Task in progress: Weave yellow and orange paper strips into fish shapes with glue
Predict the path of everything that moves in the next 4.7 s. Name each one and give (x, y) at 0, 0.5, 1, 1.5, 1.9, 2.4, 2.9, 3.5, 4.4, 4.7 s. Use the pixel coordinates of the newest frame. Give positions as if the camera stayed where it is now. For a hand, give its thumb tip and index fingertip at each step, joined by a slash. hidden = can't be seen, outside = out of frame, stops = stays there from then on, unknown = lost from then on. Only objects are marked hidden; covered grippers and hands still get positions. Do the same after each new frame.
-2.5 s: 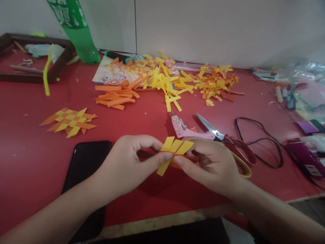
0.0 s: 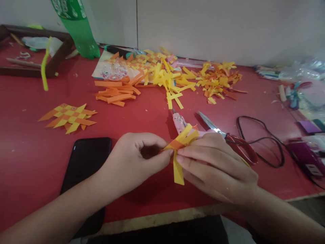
yellow and orange paper strip weave: (178, 146) (184, 157) (167, 126) (160, 127) (160, 122) (163, 124) stops
pink hot glue gun: (181, 125) (181, 125) (189, 134) (191, 124) (200, 134) (217, 154) (215, 157) (215, 157) (190, 135) (186, 130)
left hand: (171, 153)/(168, 162) (173, 159)/(171, 166) (163, 134)/(158, 133) (153, 130)/(154, 124) (153, 128)/(152, 126) (158, 132)/(158, 132) (153, 134)/(153, 137) (154, 135)/(154, 139) (156, 131)/(154, 136) (159, 131)/(154, 134)
right hand: (183, 162)/(174, 168) (191, 150)/(196, 151) (201, 129)/(193, 125) (201, 132)/(194, 121) unknown

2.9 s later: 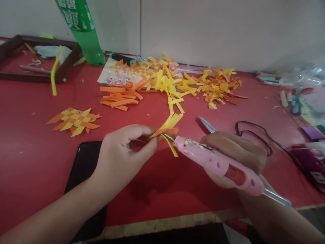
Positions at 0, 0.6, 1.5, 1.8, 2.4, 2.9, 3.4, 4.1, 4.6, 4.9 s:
yellow and orange paper strip weave: (165, 131) (165, 131) (163, 130) (165, 130) (176, 156) (177, 157) (177, 159) (175, 164) (174, 163) (170, 147)
pink hot glue gun: (216, 163) (216, 163) (191, 139) (187, 135) (183, 129) stops
left hand: (154, 138)/(155, 141) (155, 139)/(155, 143) (158, 135)/(155, 140) (160, 136)/(156, 138) (172, 158)/(171, 162) (174, 158)/(170, 163) (173, 157)/(167, 164) (174, 161)/(163, 172) (175, 161)/(165, 169) (173, 146)/(164, 147)

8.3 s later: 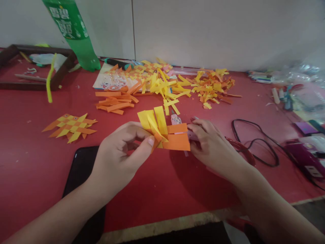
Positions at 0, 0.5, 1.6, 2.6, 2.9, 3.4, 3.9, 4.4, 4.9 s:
yellow and orange paper strip weave: (162, 134) (154, 127) (155, 127) (152, 129) (142, 123) (147, 131) (164, 150) (162, 151) (127, 119)
pink hot glue gun: (183, 126) (233, 150) (206, 156) (218, 133) (185, 139) (182, 142) (174, 135) (174, 135) (178, 142)
left hand: (150, 139)/(151, 146) (146, 133)/(147, 141) (145, 135)/(146, 141) (151, 132)/(137, 133) (146, 123)/(141, 124) (152, 129)/(153, 131) (172, 153)/(173, 148) (169, 152)/(170, 153) (129, 117)/(126, 119)
right hand: (191, 140)/(185, 128) (205, 143)/(199, 137) (198, 149)/(201, 151) (205, 138)/(202, 130) (192, 143)/(185, 133) (194, 142)/(183, 131) (177, 154)/(178, 162) (177, 156)/(179, 162) (195, 144)/(180, 135)

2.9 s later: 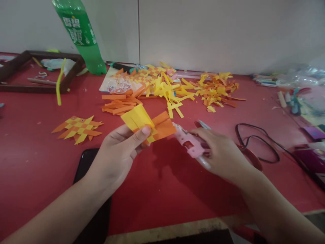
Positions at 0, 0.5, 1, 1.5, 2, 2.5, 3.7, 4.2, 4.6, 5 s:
yellow and orange paper strip weave: (148, 127) (153, 134) (170, 153) (167, 155) (133, 122) (139, 125) (143, 128) (141, 124) (148, 129) (147, 132)
pink hot glue gun: (189, 142) (186, 146) (179, 138) (179, 138) (182, 145) (236, 98) (243, 135) stops
scissors with red and yellow handles: (207, 127) (207, 127) (207, 127) (207, 127) (207, 127) (207, 127) (210, 154) (191, 140) (194, 146) (195, 145)
left hand: (152, 127)/(147, 128) (158, 133)/(158, 135) (177, 157)/(179, 152) (174, 155)/(175, 156) (134, 120)/(131, 122) (141, 124)/(139, 125) (151, 128)/(141, 128) (145, 122)/(138, 124) (150, 127)/(146, 128) (149, 128)/(147, 130)
right hand: (196, 147)/(189, 136) (198, 146)/(187, 134) (182, 157)/(184, 166) (183, 159)/(184, 166) (199, 148)/(184, 138) (222, 130)/(227, 125) (229, 166)/(225, 159) (192, 150)/(199, 138) (193, 155)/(202, 143) (195, 154)/(206, 142)

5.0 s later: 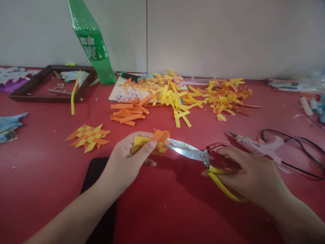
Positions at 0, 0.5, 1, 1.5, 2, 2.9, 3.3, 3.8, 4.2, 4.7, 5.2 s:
left hand: (155, 140)/(154, 141) (156, 141)/(154, 140) (156, 140)/(153, 140) (157, 140)/(152, 142) (157, 142)/(154, 143) (158, 142)/(154, 146) (159, 142)/(155, 147) (160, 142)/(156, 147) (160, 142)/(156, 147) (159, 141)/(154, 146) (158, 141)/(146, 138)
right hand: (205, 167)/(216, 154) (208, 166)/(216, 155) (206, 166)/(214, 156) (205, 168)/(215, 157) (209, 172)/(218, 159) (208, 172)/(218, 157) (206, 172)/(218, 158) (204, 174)/(217, 159) (203, 174)/(216, 159) (205, 175)/(220, 163) (203, 163)/(218, 155)

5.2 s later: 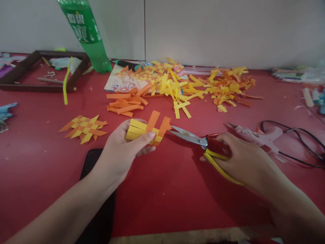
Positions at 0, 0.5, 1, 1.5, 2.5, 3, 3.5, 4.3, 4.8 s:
yellow and orange paper strip weave: (149, 131) (155, 130) (162, 136) (161, 131) (162, 132) (165, 132) (165, 135) stops
scissors with red and yellow handles: (204, 142) (211, 144) (202, 149) (202, 148) (202, 149) (205, 152) stops
left hand: (157, 132)/(144, 128) (156, 131)/(150, 129) (160, 135)/(155, 135) (155, 130)/(155, 133) (158, 131)/(155, 135) (159, 133)/(155, 137) (159, 134)/(155, 141) stops
right hand: (201, 154)/(216, 146) (207, 157)/(222, 147) (202, 160)/(215, 148) (206, 155)/(217, 148) (204, 161)/(216, 150) (202, 164)/(217, 157) (201, 168)/(215, 158) stops

